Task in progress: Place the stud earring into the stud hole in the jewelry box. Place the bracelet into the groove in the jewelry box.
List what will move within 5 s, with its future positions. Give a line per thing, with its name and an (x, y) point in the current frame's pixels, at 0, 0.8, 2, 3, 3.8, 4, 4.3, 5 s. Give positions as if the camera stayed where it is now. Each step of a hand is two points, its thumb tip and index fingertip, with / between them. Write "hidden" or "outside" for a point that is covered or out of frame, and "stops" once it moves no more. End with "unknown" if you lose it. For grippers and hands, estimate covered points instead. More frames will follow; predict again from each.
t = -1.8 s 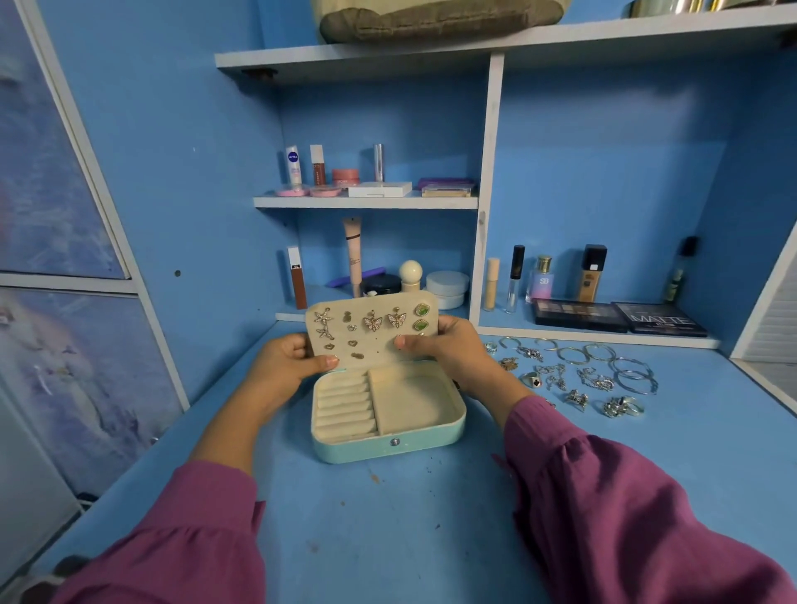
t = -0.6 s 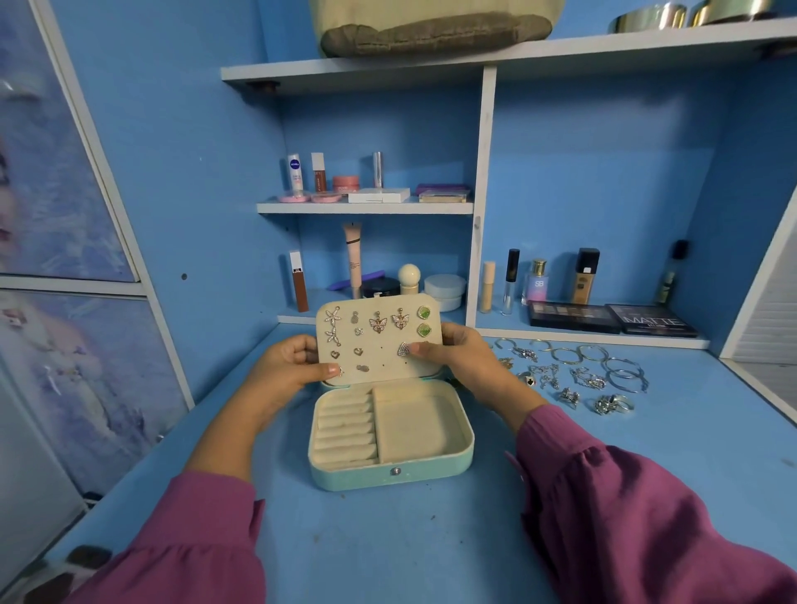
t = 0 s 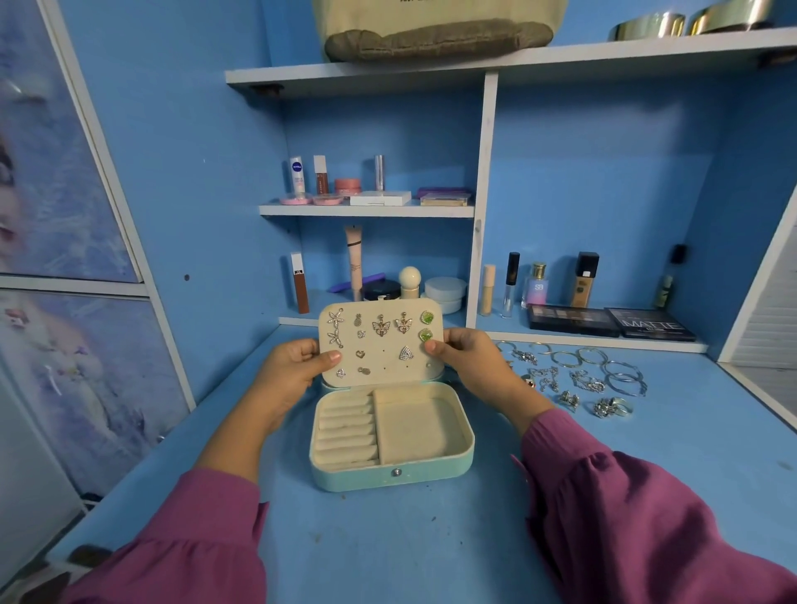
large silver hoop bracelet: (620, 370) (620, 370) (620, 370) (620, 370) hidden hidden hidden (548, 354)
large silver hoop bracelet: (626, 384) (626, 384) (626, 384) (626, 384) (626, 384) (626, 384) (629, 385) (612, 345)
left hand: (338, 354)/(344, 350) (331, 337)/(339, 337) (330, 359)/(332, 350) (560, 345)/(577, 348) (602, 360)/(594, 356) (602, 361)/(593, 356) (615, 366)/(600, 367) (540, 345)/(525, 350)
right hand: (423, 342)/(418, 345) (427, 328)/(421, 333) (440, 358)/(441, 365) (633, 339)/(625, 343) (635, 370)/(640, 381) (640, 364)/(646, 375) (642, 358)/(642, 371) (622, 339)/(630, 353)

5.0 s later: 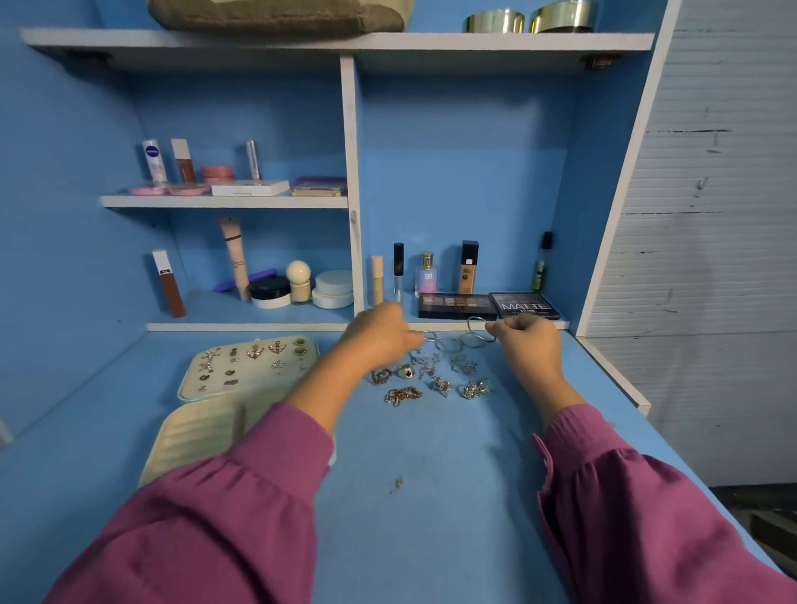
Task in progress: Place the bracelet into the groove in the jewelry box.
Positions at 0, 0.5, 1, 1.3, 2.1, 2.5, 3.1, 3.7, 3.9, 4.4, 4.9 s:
large silver hoop bracelet: (421, 342) (271, 397) (262, 420) (261, 419) (265, 410) stops
large silver hoop bracelet: (482, 329) (339, 362) (308, 398) stops
left hand: (415, 335)/(396, 341) (259, 385)/(254, 389) (247, 406)/(243, 404) (247, 403)/(244, 401) (246, 396)/(247, 398) (255, 389)/(252, 393) (401, 330)/(410, 335) (411, 341)/(424, 347) (415, 336)/(434, 338) (444, 329)/(446, 330) (437, 332)/(435, 330)
right hand: (489, 322)/(495, 335) (343, 351)/(358, 366) (314, 380)/(319, 387) (308, 381)/(313, 387) (307, 378)/(310, 380) (312, 373)/(316, 377) (471, 317)/(475, 327) (480, 313)/(481, 322) (487, 322)/(491, 335) (478, 332)/(483, 338) (489, 341)/(496, 348)

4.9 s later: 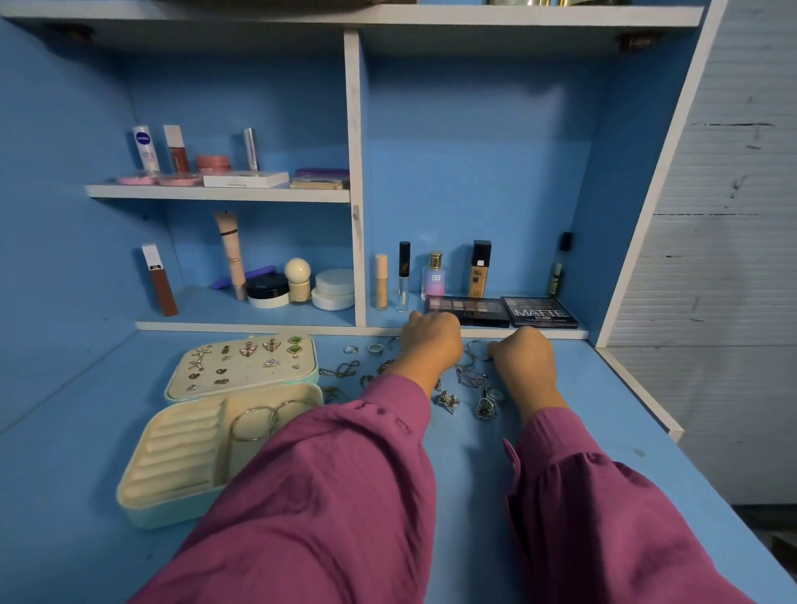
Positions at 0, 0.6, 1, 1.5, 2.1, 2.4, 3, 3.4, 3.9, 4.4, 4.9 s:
medium silver hoop bracelet: (462, 359) (437, 344) (293, 375) (248, 434) (250, 447) stops
medium silver hoop bracelet: (482, 350) (479, 329) (450, 323) (302, 397) (294, 441) stops
small silver hoop bracelet: (420, 349) (420, 349) (420, 349) (420, 349) (420, 349) (420, 349) hidden hidden hidden hidden (393, 326)
left hand: (444, 340)/(441, 337) (419, 323)/(414, 319) (280, 351)/(287, 370) (245, 411)/(248, 422) (249, 422)/(248, 425) (248, 421)/(249, 424) (354, 313)/(353, 312) (387, 329)/(375, 324) (377, 326)/(371, 313) (385, 330)/(375, 323) (322, 336)/(305, 332)
right hand: (500, 350)/(508, 359) (492, 328)/(494, 341) (460, 317)/(462, 329) (316, 380)/(313, 393) (299, 416)/(306, 419) (296, 408)/(307, 413) (429, 322)/(444, 323) (434, 341)/(453, 330) (441, 338)/(452, 331) (442, 339)/(451, 336) (395, 321)/(416, 325)

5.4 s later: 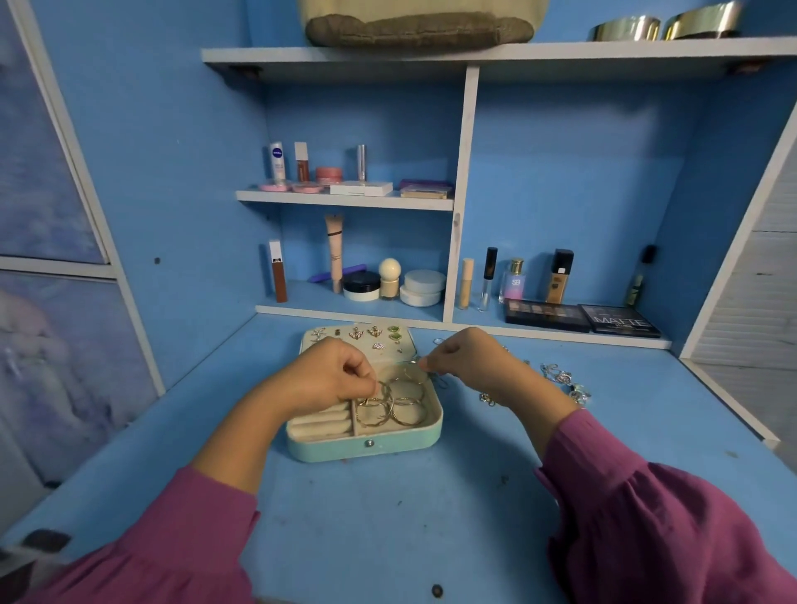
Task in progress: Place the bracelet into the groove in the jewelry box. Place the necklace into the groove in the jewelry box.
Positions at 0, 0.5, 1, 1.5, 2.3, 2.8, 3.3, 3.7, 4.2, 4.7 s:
small silver hoop bracelet: (377, 394) (374, 414) (372, 422) stops
small silver hoop bracelet: (415, 370) (410, 409) (406, 416) (413, 423) stops
left hand: (376, 391)/(376, 393) (374, 413)/(374, 411) (378, 414)/(376, 410) (371, 365)/(369, 363) (298, 334)/(309, 334) (295, 316)/(303, 302) (289, 322)/(296, 312) (292, 332)/(301, 324) (318, 358)/(314, 360) (320, 365)/(316, 367)
right hand: (414, 361)/(423, 370) (408, 392)/(417, 395) (410, 411)/(416, 410) (412, 360)/(418, 367) (420, 343)/(413, 345) (419, 342)/(410, 346) (422, 338)/(417, 343) (422, 348)/(418, 351) (415, 355)/(414, 361) (450, 342)/(444, 345)

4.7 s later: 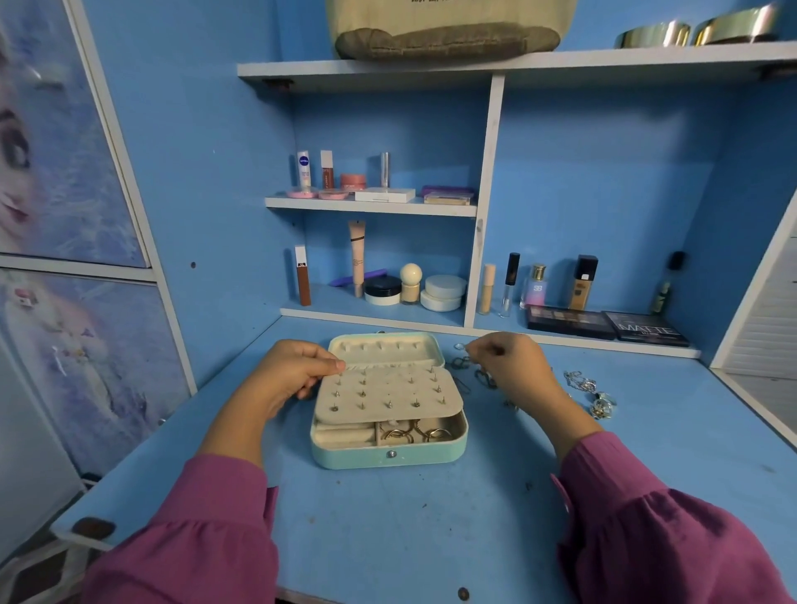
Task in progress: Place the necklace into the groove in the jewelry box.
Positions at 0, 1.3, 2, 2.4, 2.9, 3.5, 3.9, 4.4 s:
mint green jewelry box: (389, 400) (404, 422) (414, 441) stops
thin silver chain necklace: hidden (429, 331) (382, 339) (364, 366) (362, 377) stops
left hand: (344, 368)/(341, 369) (349, 396)/(347, 395) (377, 340)/(379, 331) (363, 347)/(365, 350) (353, 351)/(359, 357) (359, 339)/(354, 384) (361, 344)/(351, 391) (363, 342)/(352, 391)
right hand: (473, 347)/(467, 350) (432, 311)/(429, 328) (385, 323)/(382, 337) (371, 360)/(373, 367) (380, 384)/(376, 385) (365, 381)/(369, 390) (373, 361)/(377, 394) (372, 344)/(375, 387)

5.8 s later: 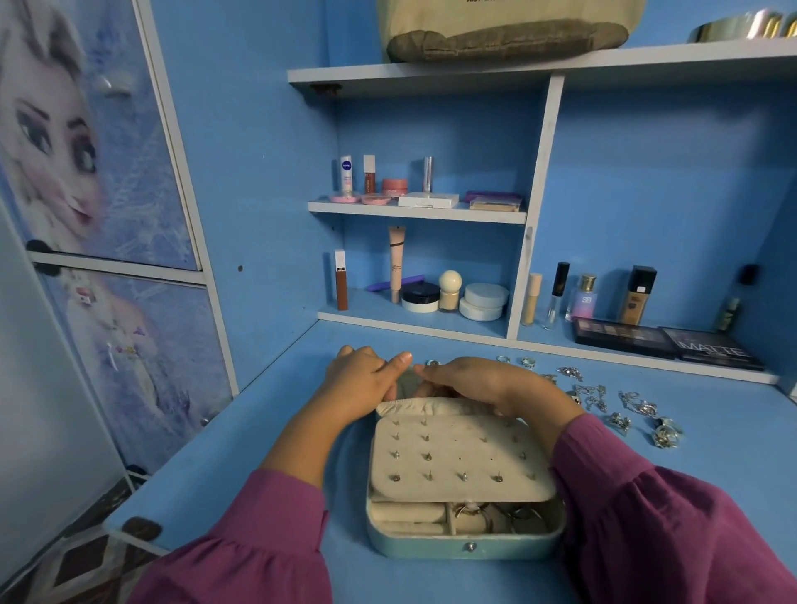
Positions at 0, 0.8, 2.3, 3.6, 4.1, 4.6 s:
thin dark chain necklace: hidden hidden (438, 356) (424, 386) (423, 392) (428, 393)
left hand: (407, 350)/(390, 402) (394, 339)/(389, 363) (432, 360)/(431, 358) (414, 366)/(404, 385) (413, 386)/(409, 397) (433, 369)/(424, 401)
right hand: (413, 362)/(411, 404) (503, 375)/(511, 371) (444, 347)/(442, 355) (435, 373)/(433, 385) (433, 389)/(428, 400) (432, 367)/(442, 395)

